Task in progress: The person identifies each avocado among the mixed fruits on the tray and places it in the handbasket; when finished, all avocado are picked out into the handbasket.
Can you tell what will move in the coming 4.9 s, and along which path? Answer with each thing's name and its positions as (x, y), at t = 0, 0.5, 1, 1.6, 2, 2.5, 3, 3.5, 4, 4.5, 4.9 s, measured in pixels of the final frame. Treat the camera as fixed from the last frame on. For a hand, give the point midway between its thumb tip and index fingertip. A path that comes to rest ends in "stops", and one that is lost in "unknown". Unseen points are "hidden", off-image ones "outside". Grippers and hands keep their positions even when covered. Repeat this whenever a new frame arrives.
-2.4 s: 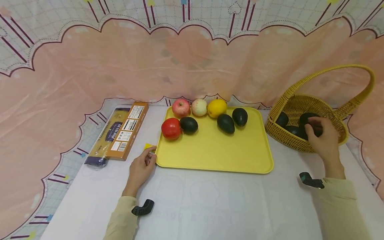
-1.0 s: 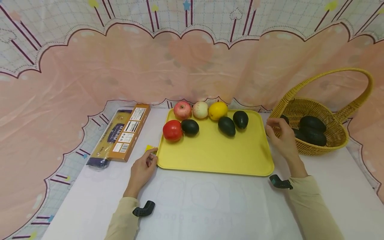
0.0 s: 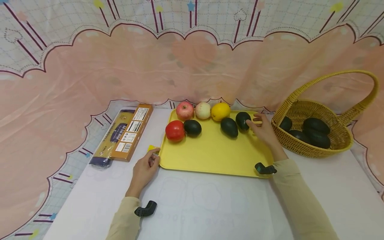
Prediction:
dark green avocado: (243, 121) (244, 120) (245, 120) (249, 120) (252, 121) (257, 124) (266, 127) (278, 126) (288, 126) (296, 123) (302, 120)
right hand: (247, 117) (239, 116) (242, 117) (246, 115) (250, 115) (255, 119) (264, 123) (276, 122) (285, 124) (295, 120) (302, 116)

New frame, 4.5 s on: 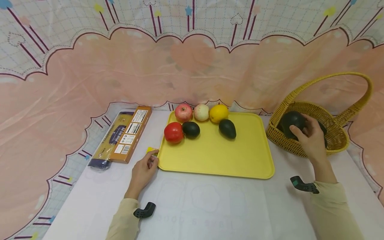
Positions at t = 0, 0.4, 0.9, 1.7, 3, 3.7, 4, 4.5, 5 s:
dark green avocado: (293, 124) (299, 121) (300, 119) (301, 118) (297, 123) stops
right hand: (292, 121) (298, 117) (299, 115) (298, 114) (293, 118) (296, 118) (296, 117) (293, 119) (284, 122)

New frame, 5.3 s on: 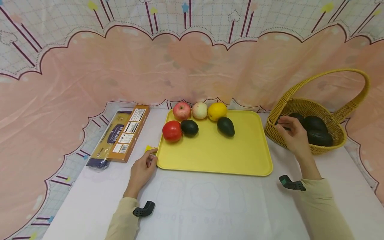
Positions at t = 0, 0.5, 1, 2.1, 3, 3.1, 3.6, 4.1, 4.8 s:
dark green avocado: (226, 127) (226, 127) (226, 127) (225, 126) (228, 126) (230, 125) (240, 124) (256, 122) (282, 118)
right hand: (274, 122) (259, 128) (247, 128) (223, 124) (224, 124) (226, 124) (236, 122) (253, 119) (280, 116)

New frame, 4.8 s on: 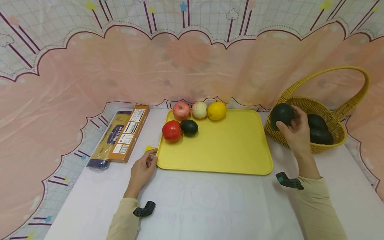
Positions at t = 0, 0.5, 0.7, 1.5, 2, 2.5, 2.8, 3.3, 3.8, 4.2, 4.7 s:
dark green avocado: (282, 117) (294, 113) (294, 111) (294, 106) (293, 103) (293, 103) (291, 105) (291, 105) stops
right hand: (280, 115) (294, 109) (294, 107) (291, 100) (290, 98) (288, 99) (285, 101) (285, 101) (288, 100) (292, 102) (289, 105)

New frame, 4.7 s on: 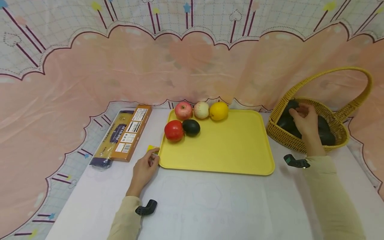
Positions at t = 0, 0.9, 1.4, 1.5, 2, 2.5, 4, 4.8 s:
dark green avocado: (191, 127) (191, 127) (191, 127) (191, 127) (191, 127) (191, 127) (199, 123) (218, 124)
right hand: (291, 106) (277, 113) (249, 120) (244, 120) (223, 122) (203, 124) (199, 122) (217, 124)

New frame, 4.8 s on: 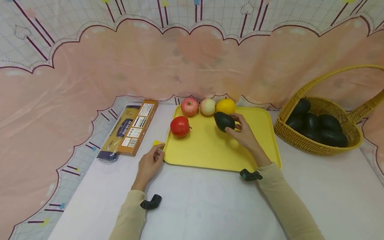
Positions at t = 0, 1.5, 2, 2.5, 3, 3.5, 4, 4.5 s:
dark green avocado: (224, 122) (282, 117) (311, 118) (319, 118) (323, 113) (326, 109) (325, 106) hidden
right hand: (224, 122) (280, 119) (308, 119) (319, 116) unknown

